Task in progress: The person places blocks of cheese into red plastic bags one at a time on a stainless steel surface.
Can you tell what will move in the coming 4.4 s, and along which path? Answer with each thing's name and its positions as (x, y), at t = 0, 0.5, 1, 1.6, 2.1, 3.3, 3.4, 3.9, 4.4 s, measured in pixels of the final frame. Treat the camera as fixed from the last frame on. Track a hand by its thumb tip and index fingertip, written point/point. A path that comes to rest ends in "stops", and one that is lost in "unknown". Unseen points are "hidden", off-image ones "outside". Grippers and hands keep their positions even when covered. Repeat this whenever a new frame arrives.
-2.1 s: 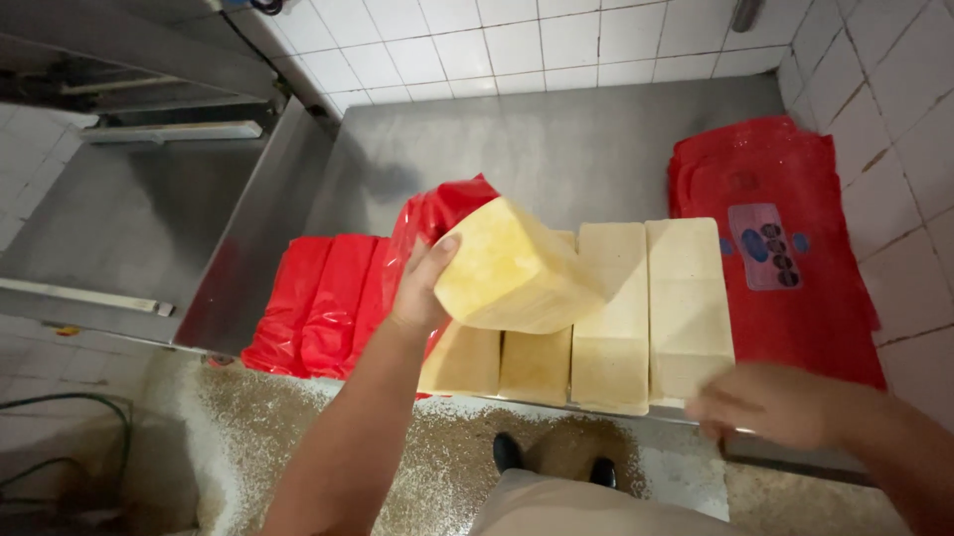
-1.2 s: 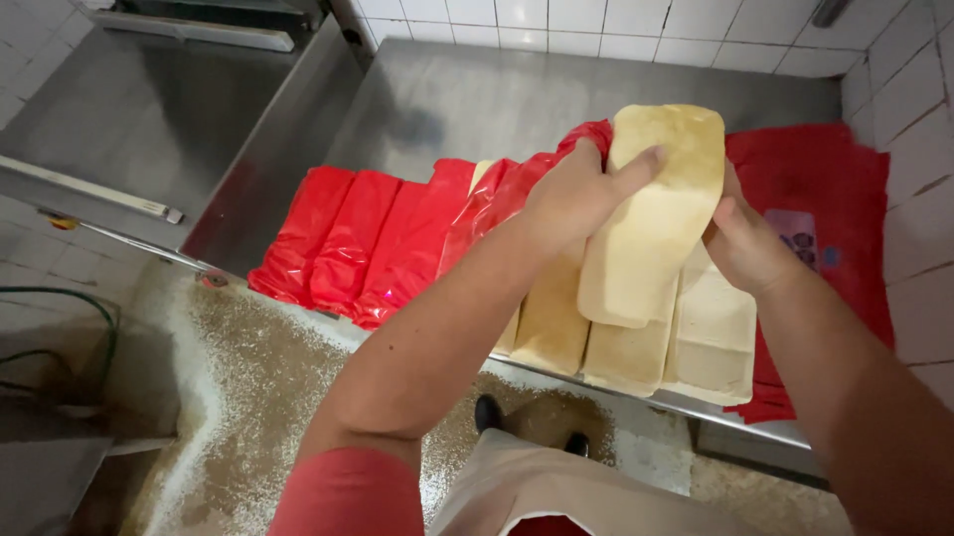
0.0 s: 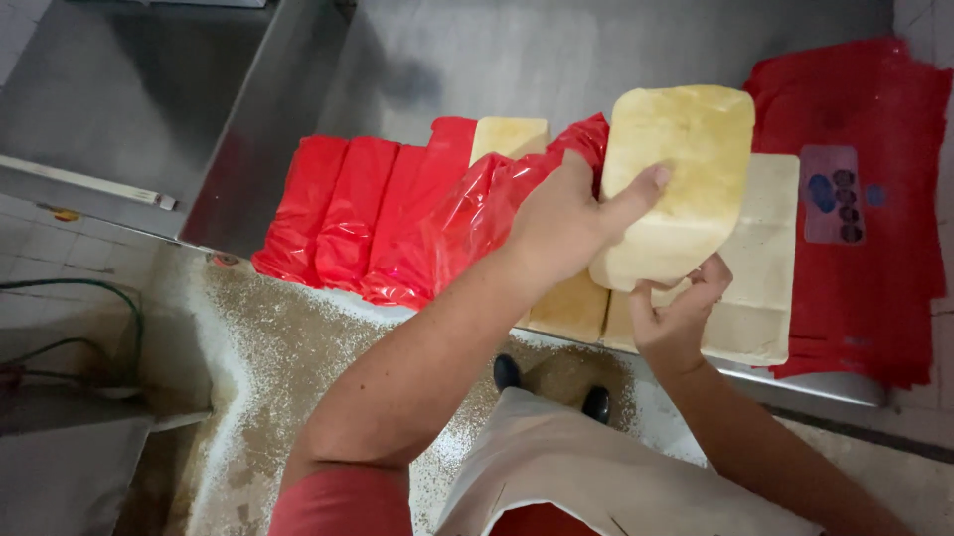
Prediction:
yellow cheese block: (674, 182) (708, 181) (720, 182) (721, 188) (674, 196) (670, 299) (716, 321) (803, 305) hidden
red plastic bag: (484, 208) (516, 204) (522, 204) (517, 215) (505, 232) (572, 182) (577, 183) (731, 146) (729, 204)
left hand: (664, 184)/(610, 200) (722, 183)/(645, 205) (735, 187)/(648, 211) (716, 194)/(636, 223) (641, 205)/(592, 198) (639, 276)/(660, 212) (692, 304)/(724, 222) (733, 334)/(699, 278) (607, 316)/(609, 315)
right hand: (643, 283)/(697, 255) (647, 298)/(708, 260) (640, 281)/(718, 250) (681, 376)/(674, 389) (718, 198)/(696, 163) (699, 212)/(686, 120) (687, 211)/(644, 164) (852, 340)/(831, 236) (726, 340)/(711, 332)

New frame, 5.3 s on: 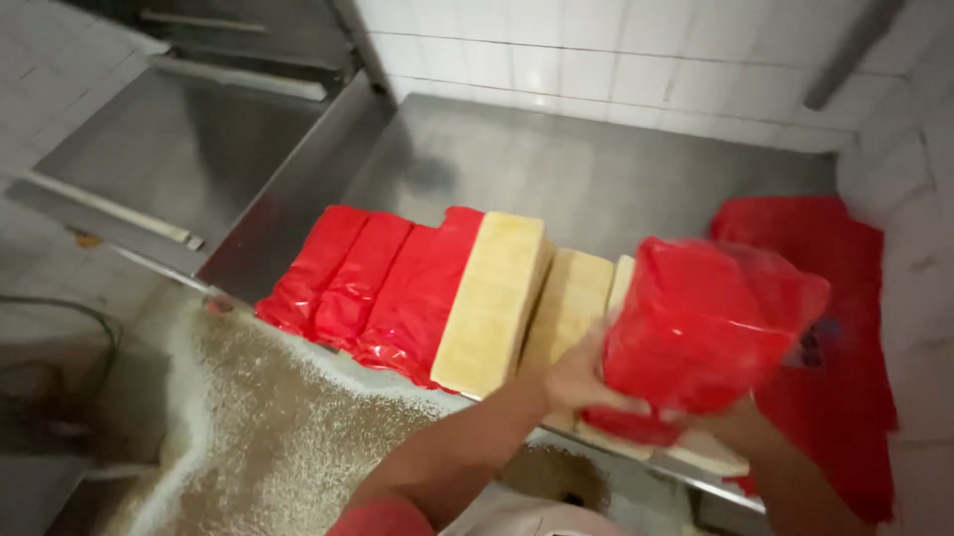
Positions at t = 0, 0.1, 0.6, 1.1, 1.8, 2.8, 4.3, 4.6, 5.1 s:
red plastic bag: (698, 331) (684, 352) (380, 298) (335, 268) (391, 260) stops
red plastic bag: hidden hidden hidden hidden (768, 273) (728, 381) (727, 458) (538, 372) (362, 305)
left hand: (647, 411)/(657, 315) (622, 420)/(625, 334) (349, 332)/(345, 295) (323, 270)/(341, 272) (409, 278)/(390, 246) (683, 435)/(666, 355) (652, 409)/(671, 416) (502, 403)/(491, 372) (416, 336)/(415, 338)
right hand: (651, 429)/(672, 363) (657, 437)/(664, 384) (376, 345)/(362, 339) (311, 324)/(337, 292) (809, 316)/(805, 319) (718, 368)/(712, 362) (770, 462)/(751, 462) (686, 402)/(670, 405) (550, 378)/(550, 344)

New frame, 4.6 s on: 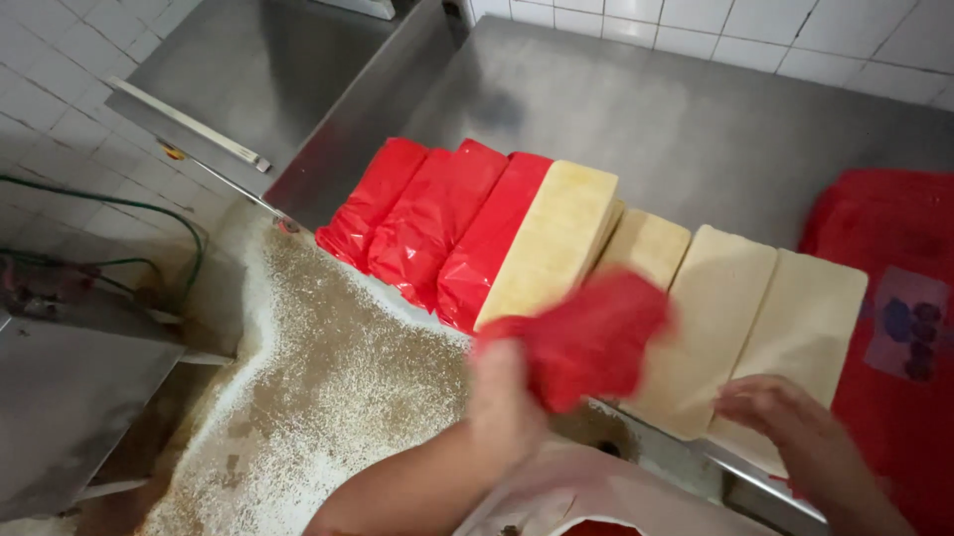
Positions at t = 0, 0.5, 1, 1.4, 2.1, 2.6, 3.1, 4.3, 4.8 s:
yellow cheese block: (552, 243) (552, 243) (541, 245) (559, 177) (620, 172) (664, 196) (650, 185) (571, 189) (551, 192)
red plastic bag: (581, 339) (408, 245) (475, 222) (461, 149) (538, 132) (548, 126) (543, 125) (601, 100) (580, 111)
left hand: (539, 366)/(531, 332) (459, 284)/(458, 285) (486, 215)/(529, 228) (533, 94)/(545, 92) (615, 92)/(612, 109) (656, 96)/(641, 106) (651, 99)/(635, 97) (561, 108)/(578, 121) (534, 128)/(554, 127)
right hand: (745, 397)/(725, 396) (594, 345)/(600, 309) (567, 238)/(560, 233) (568, 126)/(615, 70) (748, 161)/(720, 199) (607, 301)/(627, 322) (691, 215)/(706, 202) (578, 318)/(614, 260) (618, 294)/(623, 268)

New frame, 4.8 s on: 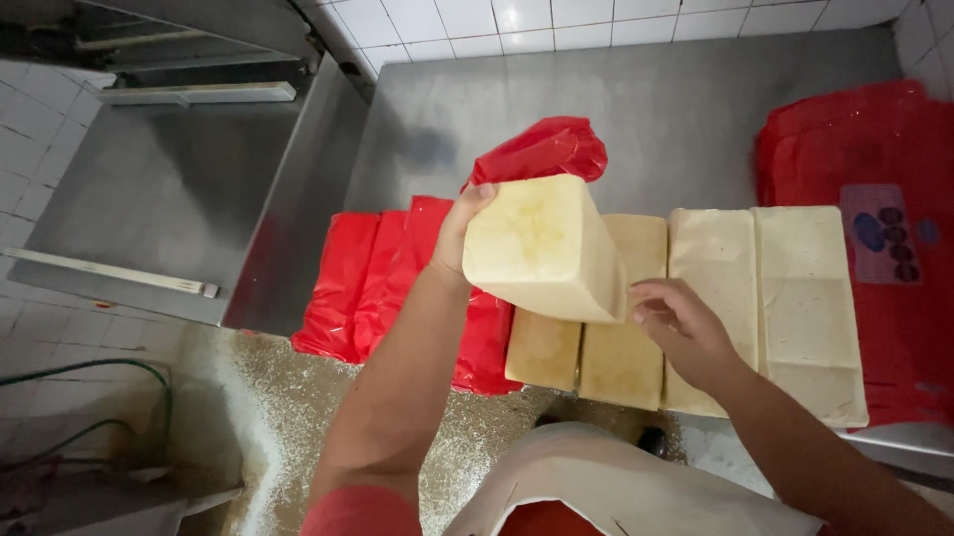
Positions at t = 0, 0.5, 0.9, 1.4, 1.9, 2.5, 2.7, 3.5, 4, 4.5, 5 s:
yellow cheese block: (544, 246) (551, 276) (549, 275) (559, 309) hidden hidden hidden hidden hidden hidden hidden
red plastic bag: (540, 153) (555, 189) (561, 194) (586, 216) (599, 235) (570, 209) (586, 207) (596, 219) (458, 293) (329, 297) (354, 262)
left hand: (510, 193)/(526, 183) (530, 240)/(543, 205) (510, 250)/(486, 233) (509, 299)/(509, 287) (534, 335)/(543, 305) (553, 285)/(558, 229) (563, 295)/(561, 234) (569, 294)/(568, 225) (421, 302)/(418, 276) (307, 290)/(321, 276) (361, 285)/(341, 250)
right hand: (639, 317)/(633, 288) (618, 190)/(614, 161) (610, 297)/(599, 222) (616, 303)/(609, 296) (630, 342)/(625, 323) (563, 286)/(566, 215) (579, 305)/(580, 239) (596, 303)/(598, 241) (454, 306)/(450, 308) (319, 326)/(334, 301) (576, 343)/(581, 335)

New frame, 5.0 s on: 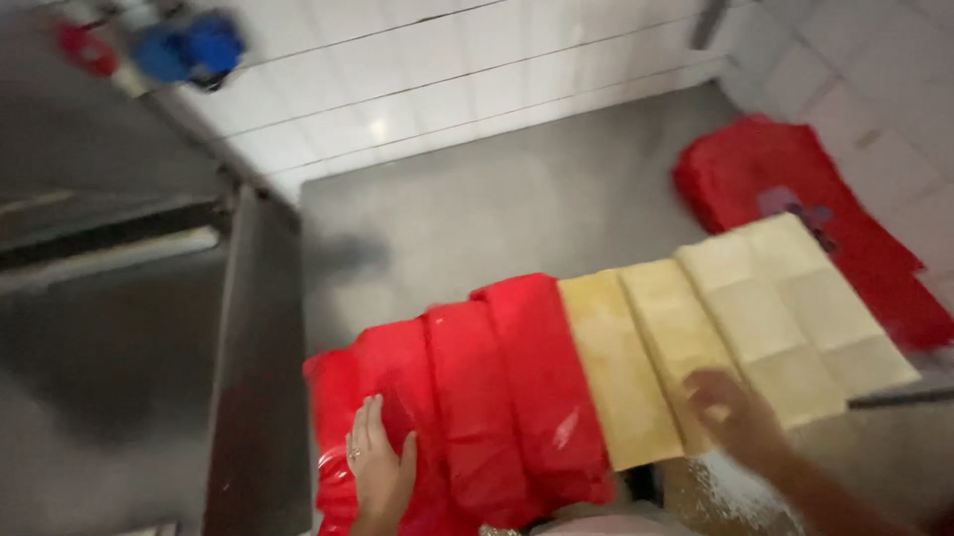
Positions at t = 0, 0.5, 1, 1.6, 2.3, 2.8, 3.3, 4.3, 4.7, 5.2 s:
red plastic bag: (391, 409) (412, 432) stops
pale cream cheese block: (832, 305) (832, 305) (832, 305) (832, 305) (832, 305) (832, 305) (832, 305) (890, 333) (882, 326) (858, 253)
red plastic bag: hidden (823, 232) (823, 232) (858, 319) (879, 325) (913, 380) (784, 379) (703, 339) (701, 328) (679, 243)
left hand: (415, 435)/(376, 402) (610, 413)/(583, 386) (730, 455)/(691, 425) outside/(907, 353) outside/(931, 405) (877, 403)/(882, 380) outside/(869, 411) (901, 374)/(888, 374) outside/(848, 298) outside
right hand: (691, 403)/(688, 394) (906, 318)/(904, 323) (824, 326)/(819, 323) (863, 370)/(856, 372) outside outside outside/(939, 334) outside/(953, 329) outside/(942, 268) (938, 250)/(887, 184)

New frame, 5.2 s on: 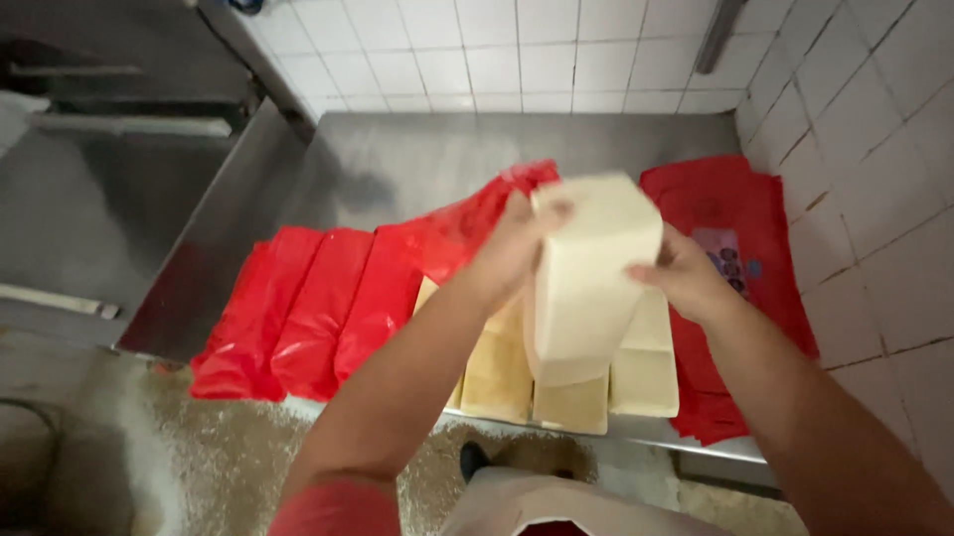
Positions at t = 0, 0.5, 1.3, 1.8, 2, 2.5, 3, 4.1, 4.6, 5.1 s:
pale cream cheese block: (592, 275) (587, 269) (608, 271) (481, 321) (496, 324) (593, 329) (576, 333) hidden hidden hidden
red plastic bag: (470, 223) (465, 230) (492, 218) (463, 237) (476, 240) (531, 229) (599, 253) (567, 298) (578, 300) (586, 312)
left hand: (594, 221)/(582, 208) (582, 205)/(558, 190) (589, 194)/(586, 188) (392, 285)/(430, 266) (427, 292)/(447, 274) (562, 316)/(577, 268) (541, 330)/(505, 298) (534, 365)/(538, 285) (553, 383)/(551, 312) (532, 405)/(534, 300)
right hand: (609, 280)/(620, 217) (642, 261)/(640, 239) (658, 348)/(653, 283) (684, 505)/(686, 518) (682, 451)/(670, 448) (609, 267)/(599, 220) (655, 332)/(665, 308) (586, 372)/(584, 296) (567, 394)/(568, 329) (604, 406)/(594, 340)

